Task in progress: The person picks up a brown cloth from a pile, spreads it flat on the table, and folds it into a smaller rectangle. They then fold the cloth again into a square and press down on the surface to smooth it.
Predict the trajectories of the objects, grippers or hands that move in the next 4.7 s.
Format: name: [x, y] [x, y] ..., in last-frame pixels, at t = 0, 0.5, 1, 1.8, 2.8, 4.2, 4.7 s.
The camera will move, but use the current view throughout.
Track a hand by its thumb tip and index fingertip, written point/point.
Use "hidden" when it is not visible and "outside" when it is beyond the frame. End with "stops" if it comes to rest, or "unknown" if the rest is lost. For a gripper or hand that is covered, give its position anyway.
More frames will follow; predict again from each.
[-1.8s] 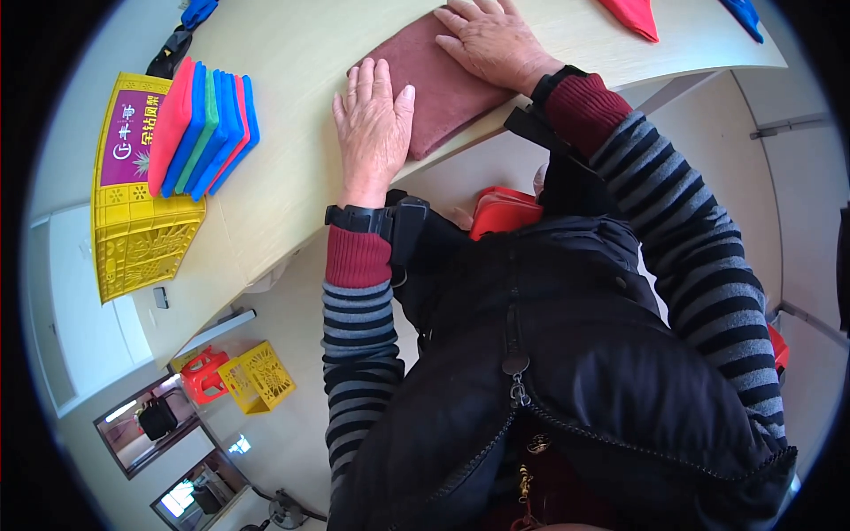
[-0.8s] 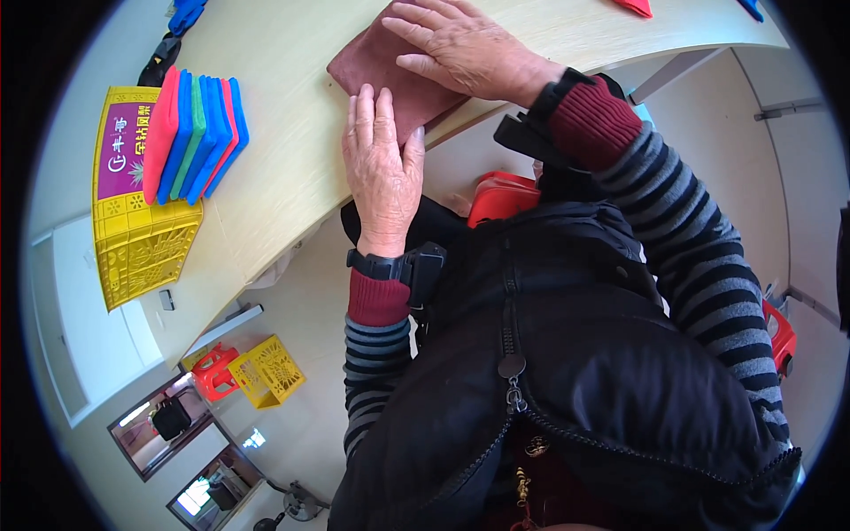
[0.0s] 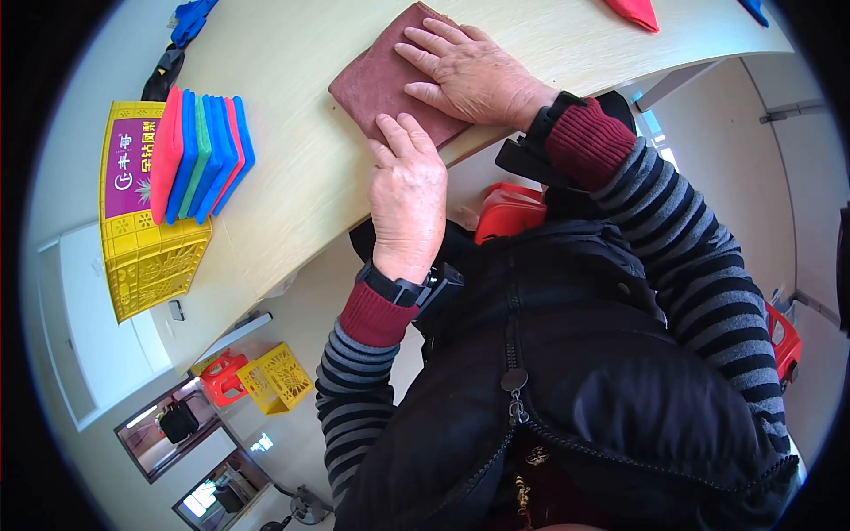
left hand: [407, 156]/[396, 117] [391, 123]/[372, 85] [368, 89]/[336, 74] [404, 101]/[367, 75] [337, 79]/[336, 79] [402, 84]/[377, 55] [413, 105]/[384, 72]
right hand: [410, 87]/[404, 45] [411, 83]/[406, 42] [414, 79]/[406, 42] [370, 102]/[360, 66] [417, 79]/[416, 36] [417, 81]/[416, 41] [376, 90]/[372, 51]

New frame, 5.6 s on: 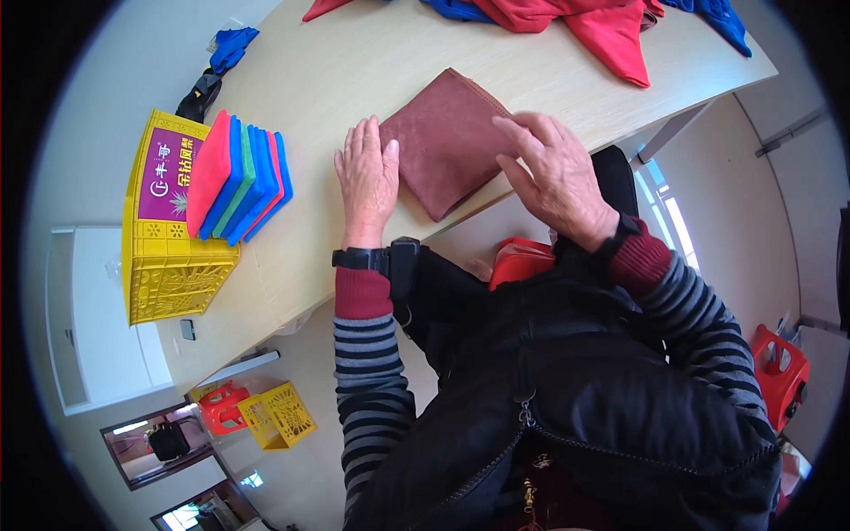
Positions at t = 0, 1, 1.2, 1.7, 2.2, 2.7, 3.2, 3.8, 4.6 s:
left hand: [397, 145]/[373, 120] [412, 159]/[398, 133] [425, 156]/[405, 130] stops
right hand: [499, 157]/[493, 115] [422, 158]/[410, 124] [431, 153]/[419, 120] [437, 140]/[419, 113] unknown

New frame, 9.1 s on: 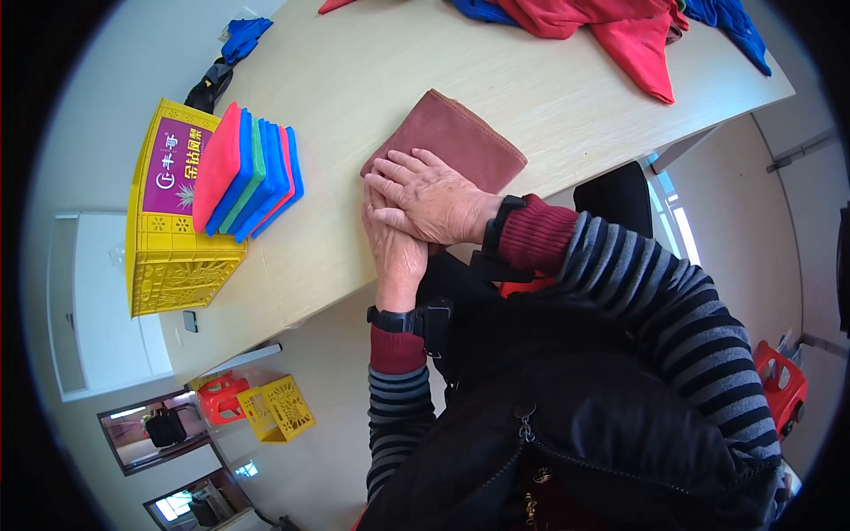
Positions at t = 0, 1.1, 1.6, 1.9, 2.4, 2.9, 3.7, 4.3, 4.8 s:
left hand: [417, 192]/[393, 165] [404, 176]/[371, 163] [419, 197]/[391, 176] [413, 201]/[380, 174] [418, 175]/[386, 147] [413, 164]/[381, 149] [381, 171]/[360, 154] [422, 175]/[405, 147] [430, 164]/[404, 140]
right hand: [386, 210]/[376, 170] [446, 138]/[440, 104] [380, 223]/[368, 183] [402, 190]/[389, 152] [450, 132]/[446, 97] [449, 131]/[443, 98] [474, 160]/[468, 133] [423, 205]/[419, 151] [469, 189]/[451, 146]

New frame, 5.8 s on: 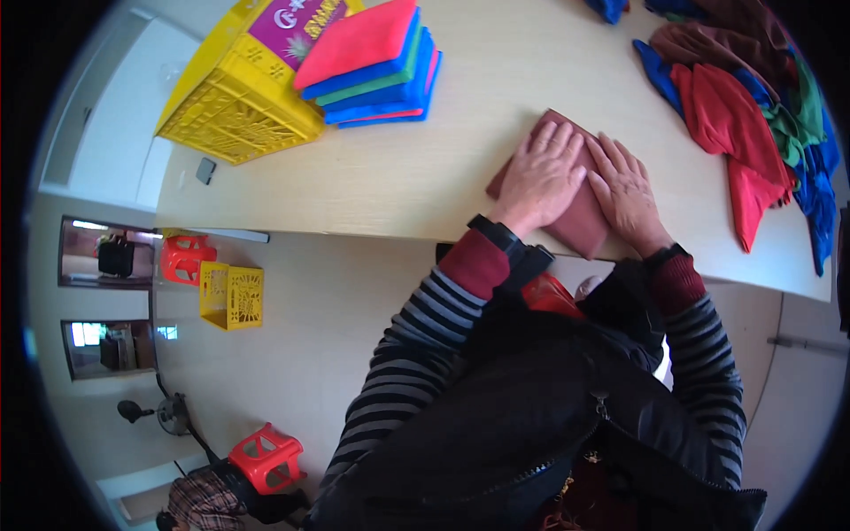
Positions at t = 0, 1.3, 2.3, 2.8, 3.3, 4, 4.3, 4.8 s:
folded brown cloth: [563, 183] [557, 168] stops
left hand: [579, 169]/[572, 133] [538, 221]/[541, 196] [536, 226]/[541, 206] [538, 224]/[542, 204] [532, 223]/[536, 204] [536, 233]/[544, 219] stops
right hand: [589, 173]/[591, 136] [539, 179]/[525, 147] [504, 195]/[489, 165] [578, 135]/[580, 107] [524, 193]/[511, 155] [521, 201]/[506, 170] [535, 197]/[519, 168] [512, 194]/[496, 158]

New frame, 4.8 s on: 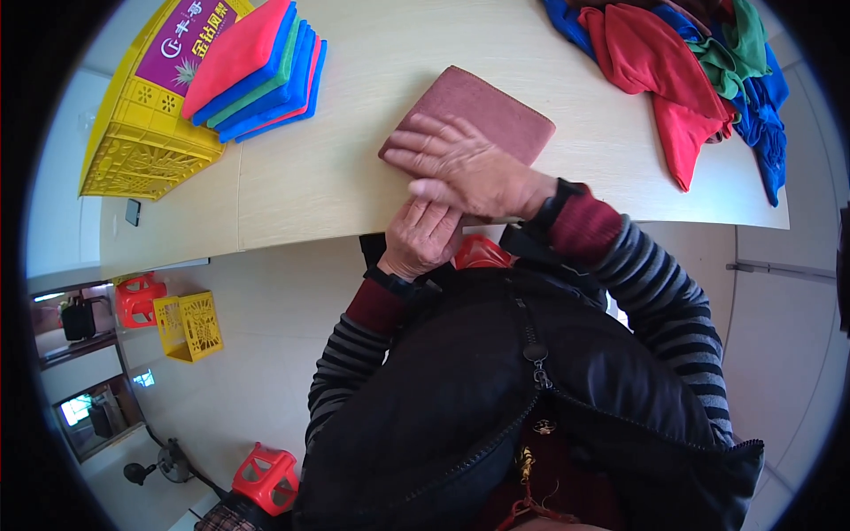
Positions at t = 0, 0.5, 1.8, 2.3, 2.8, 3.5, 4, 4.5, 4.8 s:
left hand: [453, 215]/[458, 196] [455, 211]/[463, 192] [457, 170]/[403, 126] [446, 180]/[390, 137] [462, 180]/[421, 130] [461, 171]/[460, 148] [461, 166]/[455, 153] stops
right hand: [417, 180]/[396, 143] [498, 100]/[499, 68] [502, 111]/[506, 79] [453, 137]/[454, 90] [476, 122]/[481, 81] [490, 120]/[481, 111] stops

